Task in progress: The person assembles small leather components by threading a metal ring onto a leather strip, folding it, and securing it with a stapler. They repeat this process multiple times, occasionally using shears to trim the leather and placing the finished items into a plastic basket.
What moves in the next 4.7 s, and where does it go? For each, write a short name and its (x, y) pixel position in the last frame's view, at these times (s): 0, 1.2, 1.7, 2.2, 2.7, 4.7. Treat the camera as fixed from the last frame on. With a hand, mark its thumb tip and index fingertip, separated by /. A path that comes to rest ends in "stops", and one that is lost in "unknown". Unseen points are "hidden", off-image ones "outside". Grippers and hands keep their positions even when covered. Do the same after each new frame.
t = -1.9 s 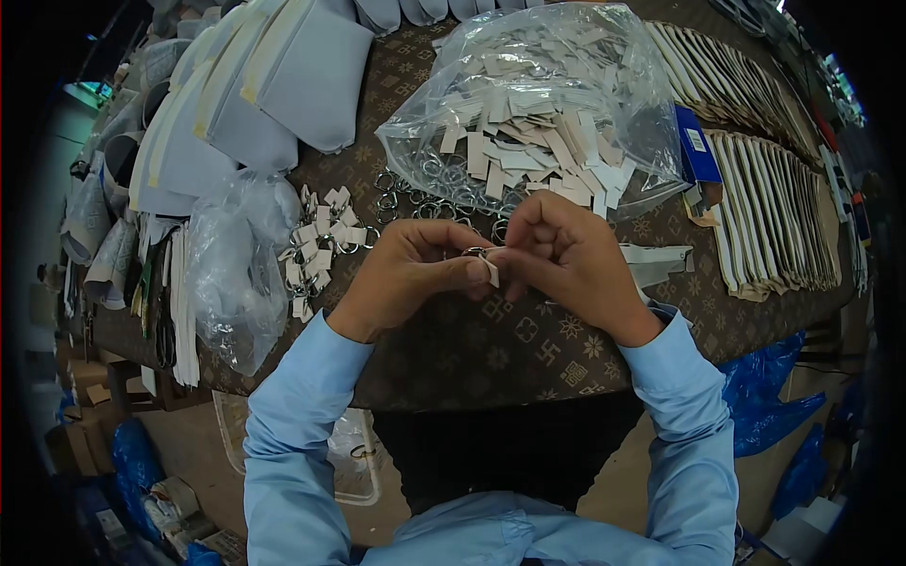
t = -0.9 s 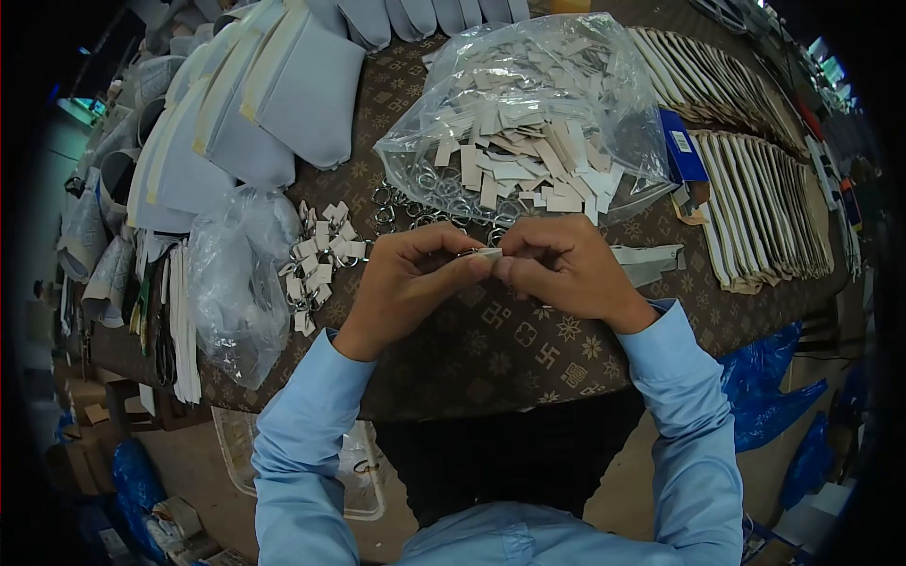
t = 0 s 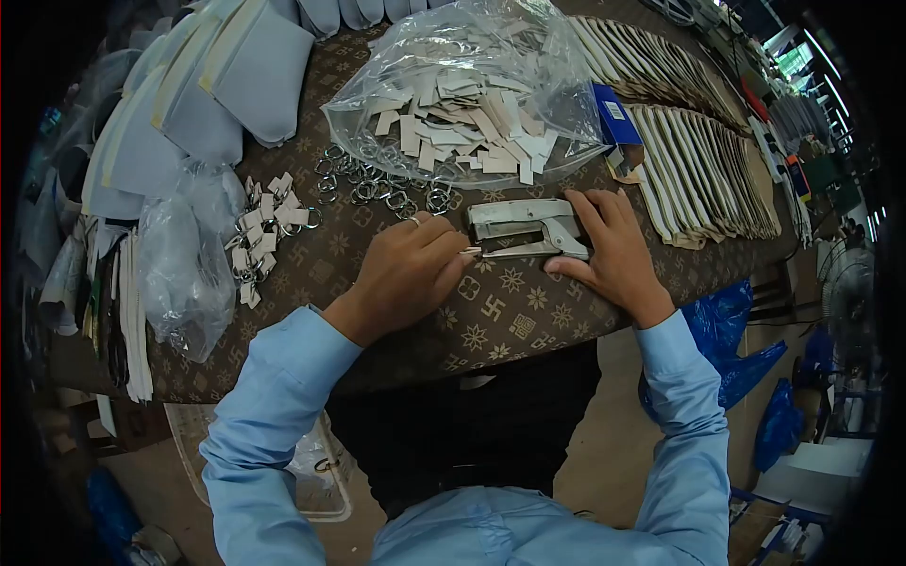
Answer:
folded leather strip with metal ring: (470, 252) (360, 226) hidden hidden hidden hidden
small beige leather strip: hidden hidden (499, 157) (519, 145) (432, 171) (395, 176)
metal ring: hidden hidden hidden (401, 189) (418, 181) hidden
left hand: (466, 256)/(461, 253) (355, 220)/(350, 215) (323, 166)/(313, 158) (418, 211)/(421, 192) (402, 182)/(415, 171) (391, 182)/(401, 164)
right hand: (548, 268)/(575, 193) (565, 238)/(581, 192) (510, 157)/(511, 149) (524, 134)/(510, 129) (463, 180)/(444, 165) (471, 311)/(459, 309)

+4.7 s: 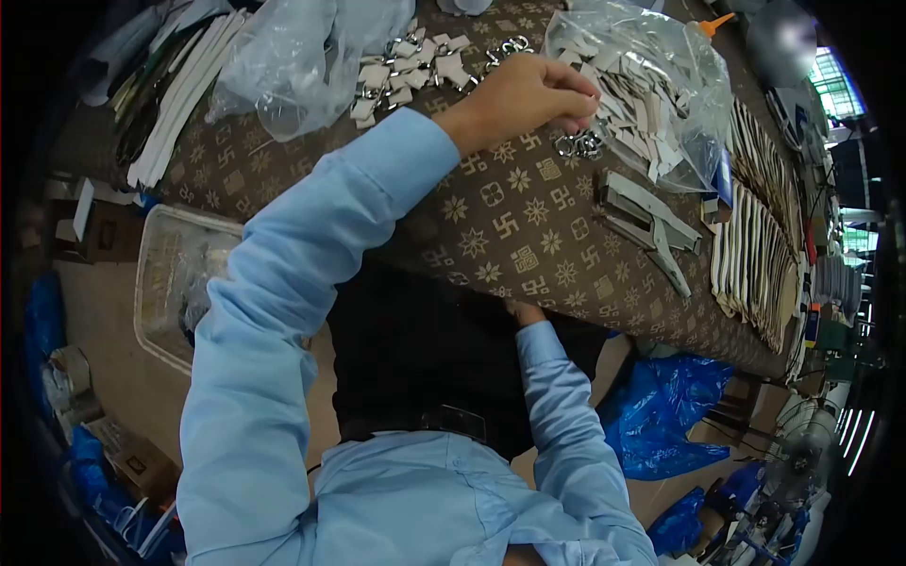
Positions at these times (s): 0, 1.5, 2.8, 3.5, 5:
small beige leather strip: (590, 102) (613, 120) (620, 130) (621, 125) (627, 127)
left hand: (592, 103)/(595, 96) (603, 96)/(617, 111) (602, 131)/(624, 103) stops
right hand: (510, 264)/(498, 257) (631, 149)/(637, 135) (630, 136)/(615, 134) (631, 134)/(616, 129) (641, 134)/(626, 123)

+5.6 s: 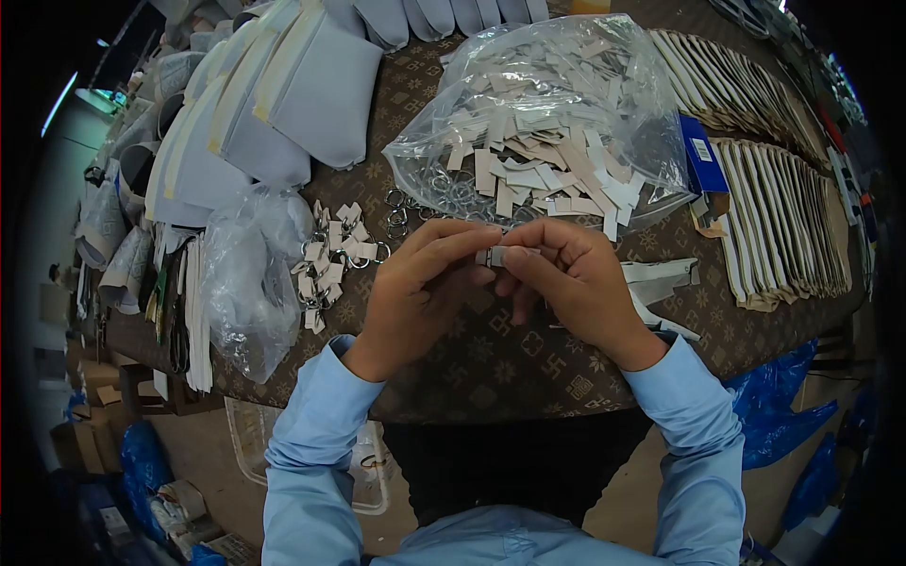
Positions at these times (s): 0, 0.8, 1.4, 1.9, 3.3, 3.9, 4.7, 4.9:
metal plier stapler: (650, 286) (650, 286) (650, 286) (650, 286) (650, 286) (602, 300) (624, 302) (624, 300)
small beige leather strip: (498, 256) (494, 262) (507, 255) (492, 290) (488, 270) (533, 300) (542, 301) (544, 298)
metal ring: (488, 258) (494, 265) (512, 253) (482, 282) (471, 263) (517, 299) (525, 301) (528, 298)
left hand: (481, 275)/(496, 233) (486, 279)/(496, 242) (489, 285)/(497, 217) (489, 309)/(488, 267) (481, 274)/(484, 260) (527, 306)/(524, 294) (536, 308)/(535, 298) (536, 306)/(535, 297)
right hand: (513, 252)/(498, 252) (507, 269)/(496, 269) (520, 260)/(509, 261) (498, 289)/(507, 285) (518, 269)/(507, 263) (618, 335)/(653, 260) (616, 329)/(661, 271) (615, 327)/(660, 270)

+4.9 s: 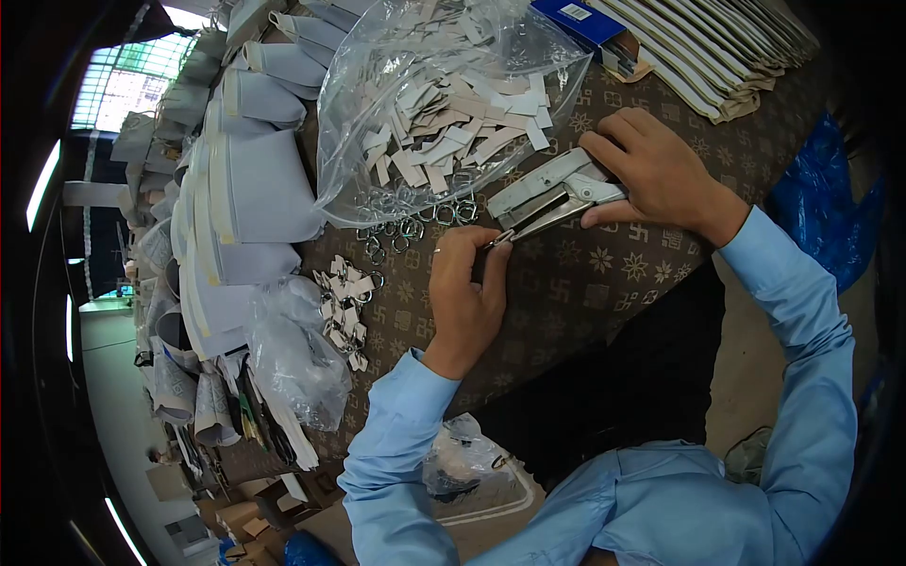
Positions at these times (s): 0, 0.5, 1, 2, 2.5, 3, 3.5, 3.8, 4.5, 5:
metal plier stapler: (555, 192) (558, 197) (555, 221) (505, 198) stops
small beige leather strip: (504, 236) (495, 234) (369, 289) hidden hidden hidden hidden hidden hidden hidden
small beige leather strip: hidden hidden (429, 181) (421, 167) (407, 213) (390, 227) (397, 237) (396, 242) (393, 261) (400, 270)
metal ring: hidden hidden hidden (432, 223) (401, 228) (386, 237) (394, 242) (397, 246) (412, 247) (407, 253)
left hand: (503, 247)/(494, 240) (496, 248)/(486, 240) (364, 295)/(362, 283) (426, 246)/(427, 229) (389, 235)/(398, 223) (370, 244)/(383, 225) (382, 244)/(381, 221) (383, 246)/(386, 228) (406, 255)/(402, 238) (403, 261)/(414, 228)
right hand: (588, 221)/(594, 142) (590, 224)/(602, 152) (586, 190)/(577, 138) (462, 171)/(445, 171) (431, 204)/(429, 192) (413, 222)/(403, 219) (414, 220)/(413, 224) (409, 222)/(410, 223) (410, 245)/(413, 233) (415, 252)/(416, 235)

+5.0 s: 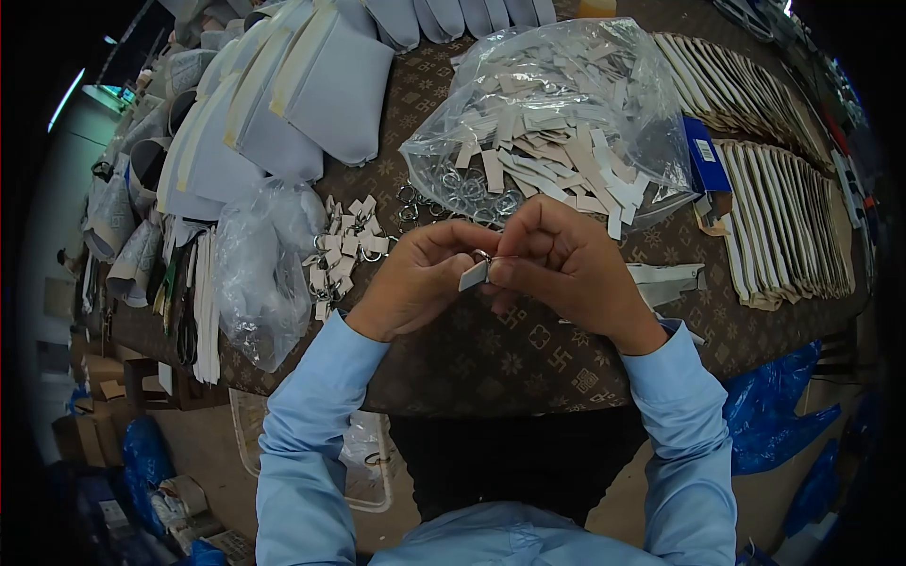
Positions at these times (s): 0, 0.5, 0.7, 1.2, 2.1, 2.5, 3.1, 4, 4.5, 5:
metal plier stapler: (657, 284) (657, 284) (657, 284) (657, 284) (657, 284) (609, 310) (614, 302) (625, 309) (664, 287) (664, 287)
small beige leather strip: (476, 275) (498, 277) (477, 238) (481, 245) (488, 251) (518, 296) (554, 308) (551, 310) (332, 246) hidden
metal ring: (483, 259) (480, 254) (452, 229) (461, 247) (473, 251) (503, 291) (540, 306) (537, 305) hidden hidden
left hand: (470, 262)/(495, 239) (488, 267)/(488, 262) (462, 240)/(464, 242) (473, 260)/(471, 242) (479, 263)/(474, 249) (514, 302)/(509, 289) (543, 312)/(541, 305) (542, 314)/(537, 299) (334, 250)/(325, 251) (526, 271)/(518, 246)
right hand: (500, 268)/(508, 251) (501, 260)/(502, 246) (493, 261)/(486, 218) (500, 260)/(496, 243) (504, 262)/(504, 256) (619, 318)/(632, 264) (628, 334)/(669, 269) (628, 338)/(672, 284) (609, 230)/(639, 228) (646, 232)/(664, 227)

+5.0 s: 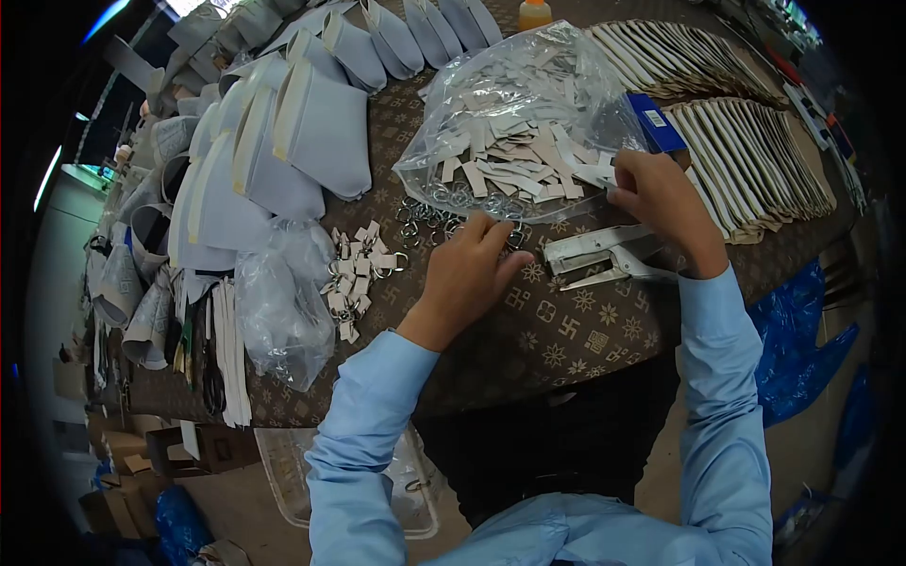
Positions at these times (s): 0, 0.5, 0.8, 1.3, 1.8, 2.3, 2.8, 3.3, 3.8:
small pale leather strip: (597, 174) (494, 192) (487, 205) (488, 217) (498, 232) (495, 233) (492, 222) (489, 233) (488, 236)
metal ring: (501, 233) (492, 235) (463, 209) (469, 223) (488, 238) (490, 236) (481, 223) (492, 237) (491, 232)
left hand: (520, 254)/(508, 234) (487, 235)/(488, 227) (462, 218)/(460, 186) (474, 242)/(476, 199) (486, 255)/(494, 213) (489, 259)/(495, 213) (477, 240)/(478, 200) (485, 257)/(494, 218) (470, 233)/(482, 201)
right hand: (614, 197)/(629, 189) (515, 191)/(511, 184) (508, 204)/(501, 200) (507, 214)/(499, 209) (509, 230)/(507, 233) (509, 231)/(503, 232) (506, 218)/(493, 223) (503, 230)/(492, 240) (502, 228)/(492, 240)

